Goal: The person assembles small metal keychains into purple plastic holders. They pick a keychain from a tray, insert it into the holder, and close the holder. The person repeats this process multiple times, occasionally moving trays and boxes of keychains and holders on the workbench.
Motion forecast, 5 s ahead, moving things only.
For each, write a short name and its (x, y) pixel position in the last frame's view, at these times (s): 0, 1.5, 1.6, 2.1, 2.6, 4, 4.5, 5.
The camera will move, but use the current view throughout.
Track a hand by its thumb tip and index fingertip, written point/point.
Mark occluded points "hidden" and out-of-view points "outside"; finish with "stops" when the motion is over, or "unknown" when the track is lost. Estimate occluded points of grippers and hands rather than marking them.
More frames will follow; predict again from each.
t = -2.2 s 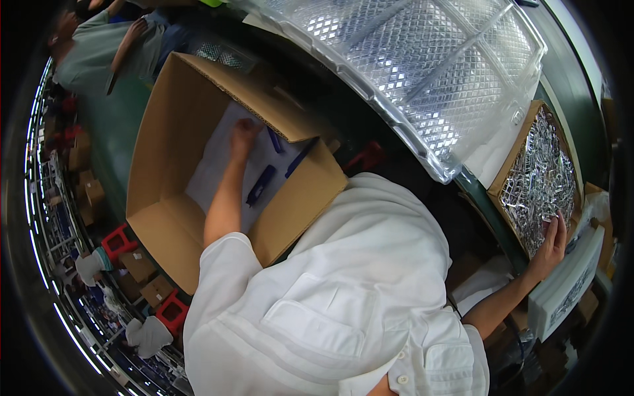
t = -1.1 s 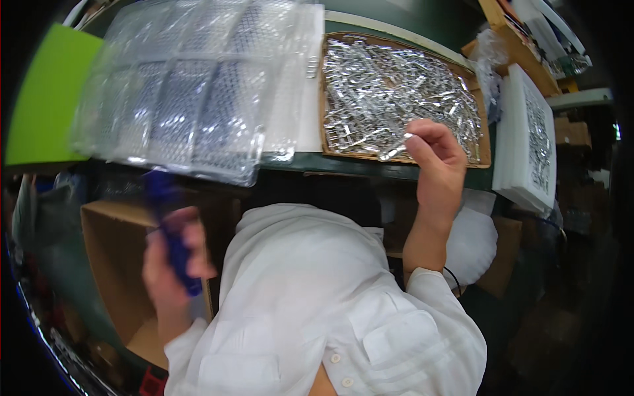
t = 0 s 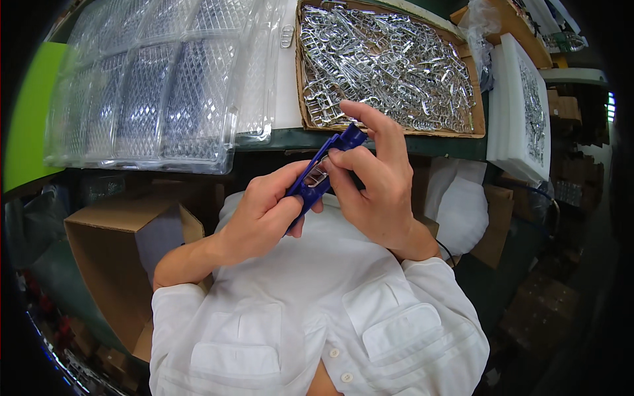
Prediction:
purple plastic holder: (317, 176) (341, 197) (344, 197) (353, 191) (366, 183) (350, 166) (345, 150) (344, 138)
silver metal keychain piece: (318, 173) (352, 193) (354, 194) (361, 192) (364, 173) (353, 166) (347, 153) (341, 141)
left hand: (293, 201)/(323, 166) (311, 224)/(329, 171) (312, 223)/(330, 170) (316, 214)/(341, 169) (335, 208)/(354, 167) (341, 178)/(345, 163) (332, 163)/(334, 168) (338, 143)/(337, 162)
right hand: (335, 160)/(347, 156) (355, 187)/(375, 168) (355, 186)/(378, 169) (366, 179)/(386, 160) (373, 181)/(385, 156) (366, 173)/(369, 144) (352, 157)/(351, 139) (347, 146)/(341, 128)

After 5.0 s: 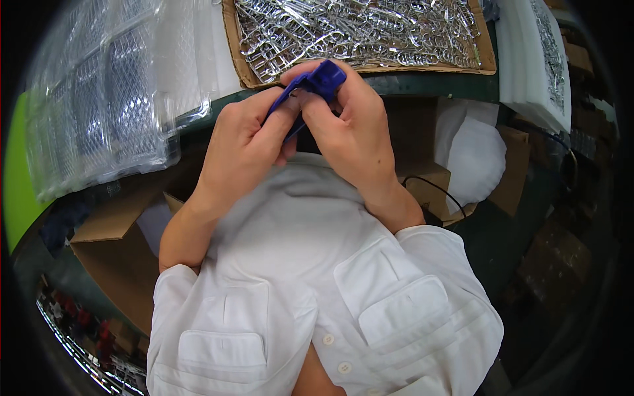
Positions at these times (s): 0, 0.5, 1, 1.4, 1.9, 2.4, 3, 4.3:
purple plastic holder: (300, 91) (287, 116) (293, 117) (291, 111) (288, 122) (287, 119) (296, 173) (318, 120)
silver metal keychain piece: (295, 96) (290, 105) (293, 128) (289, 123) (280, 127) (278, 124) (301, 171) (324, 120)
left hand: (292, 100)/(299, 121) (286, 103)/(300, 115) (286, 137)/(292, 126) (278, 137)/(282, 127) (262, 145)/(270, 119) (257, 149)/(268, 122) (261, 213)/(272, 153) (291, 174)/(299, 138)
right hand: (302, 101)/(292, 79) (329, 110)/(318, 60) (298, 111)/(287, 93) (295, 103)/(288, 92) (298, 118)/(294, 102) (294, 110)/(294, 99) (326, 160)/(322, 116) (357, 137)/(356, 46)

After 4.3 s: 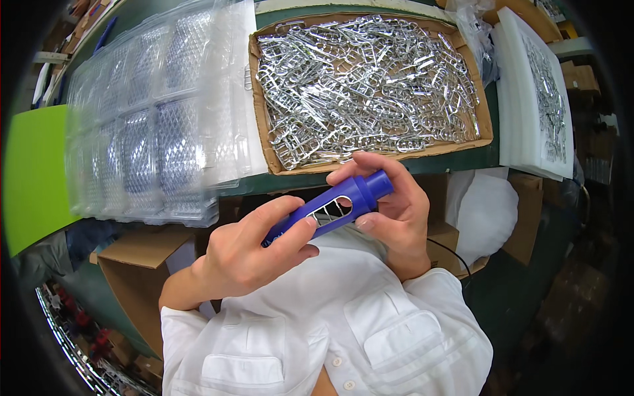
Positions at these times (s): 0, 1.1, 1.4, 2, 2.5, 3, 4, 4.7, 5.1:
purple plastic holder: (325, 211) (343, 210) (347, 211) (342, 206) (340, 195) (345, 198) (350, 208) (346, 228) (344, 222)
silver metal keychain piece: (329, 211) (348, 215) (346, 222) (338, 216) (340, 202) (348, 206) (348, 213) (347, 235) (343, 228)
left hand: (305, 245)/(310, 224) (335, 226)/(341, 208) (333, 233)/(339, 212) (328, 218)/(337, 209) (327, 207)/(334, 200) (328, 208)/(332, 187) (337, 222)/(346, 185) (349, 240)/(348, 228) (345, 232)/(354, 206)
right hand: (352, 224)/(356, 152) (347, 215)/(370, 166) (342, 233)/(355, 168) (334, 221)/(348, 175) (335, 210)/(347, 164) (342, 209)/(352, 171) (370, 191)/(330, 179) (381, 229)/(359, 195) (370, 223)/(358, 192)

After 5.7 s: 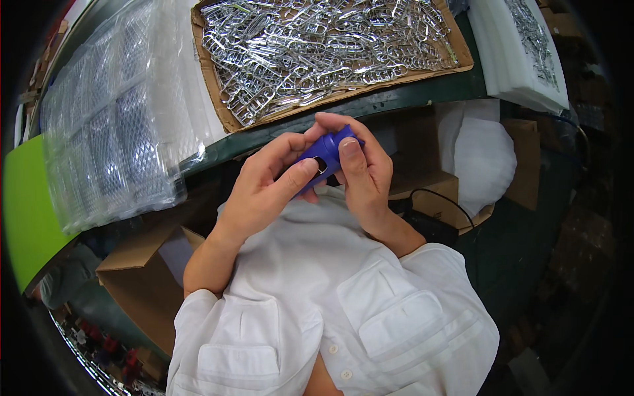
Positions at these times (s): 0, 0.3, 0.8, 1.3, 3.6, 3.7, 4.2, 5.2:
purple plastic holder: (319, 161) (313, 161) (256, 196) (219, 193) (275, 182) (274, 164) (286, 153) (282, 168)
silver metal keychain piece: (316, 166) (338, 181) hidden hidden hidden hidden hidden hidden
silver metal keychain piece: hidden hidden hidden hidden (275, 173) (278, 166) (282, 162) (291, 152)
left hand: (314, 161)/(323, 143) (311, 171)/(308, 154) (241, 170)/(288, 165) (187, 168)/(240, 145) (268, 189)/(296, 160) (278, 181)/(294, 159) (281, 158)/(292, 166) (244, 178)/(292, 168)
right hand: (358, 141)/(322, 121) (367, 127)/(310, 139) (574, 79)/(568, 65) (370, 46)/(367, 33) (296, 152)/(297, 147) (294, 145)/(295, 133) (289, 146)/(297, 117) (314, 126)/(307, 97)

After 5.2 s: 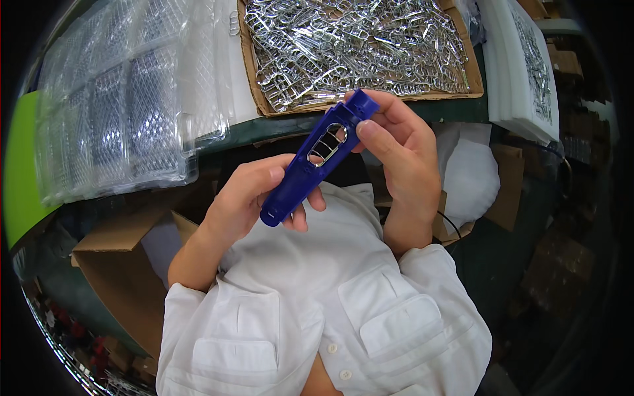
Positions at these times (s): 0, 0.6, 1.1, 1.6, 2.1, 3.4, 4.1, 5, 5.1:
purple plastic holder: (316, 158) (329, 160) (327, 148) (338, 152) (335, 157) (334, 143) (366, 104) (383, 106) (381, 101)
silver metal keychain piece: (327, 145) (339, 158) (335, 148) (348, 155) (342, 160) (339, 144) (374, 104) (386, 107) (385, 102)
left hand: (277, 163)/(316, 161) (288, 195)/(289, 146) (288, 189)/(292, 149) (312, 192)/(327, 172) (310, 200)/(319, 175) (310, 191)/(308, 163) (342, 155)/(326, 100) (362, 125)/(351, 140) (358, 124)/(353, 141)
right hand: (360, 123)/(350, 95) (381, 147)/(368, 97) (376, 148)/(361, 95) (364, 162)/(348, 99) (357, 171)/(347, 105) (354, 156)/(341, 98) (381, 129)/(368, 60) (382, 135)/(396, 68) (383, 131)/(388, 68)

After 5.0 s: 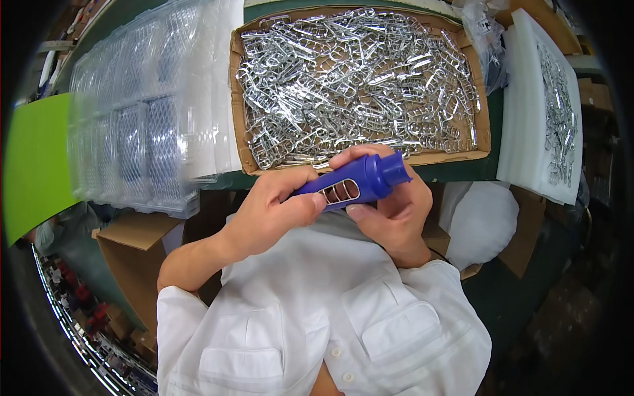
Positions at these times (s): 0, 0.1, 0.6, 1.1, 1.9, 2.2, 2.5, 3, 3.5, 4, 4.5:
purple plastic holder: (337, 189) (335, 185) (324, 173) (329, 163) outside hidden hidden hidden hidden hidden hidden
silver metal keychain piece: (338, 192) (336, 188) (337, 169) (344, 158) outside hidden hidden hidden hidden hidden hidden
purple plastic holder: hidden hidden hidden hidden hidden hidden (206, 262) (180, 262) (186, 257) (179, 248) (173, 244)
silver metal keychain piece: hidden hidden hidden hidden hidden hidden hidden hidden hidden (353, 91) (371, 97)
left hand: (321, 200)/(315, 209) (317, 200)/(315, 211) (293, 214)/(303, 171) (284, 212)/(289, 158) outside (87, 229)/(88, 221) (181, 270)/(179, 266) (193, 264)/(189, 261) (190, 258)/(191, 256) (171, 250)/(175, 247) (169, 240)/(174, 237)
right hand: (343, 209)/(360, 147) (343, 206)/(355, 145) (349, 186)/(347, 127) (358, 172)/(358, 117) (382, 168)/(392, 134) (374, 90)/(371, 65) (379, 70)/(378, 58) (408, 82)/(415, 62) (378, 106)/(367, 95) (359, 100)/(356, 80) (370, 94)/(377, 73)

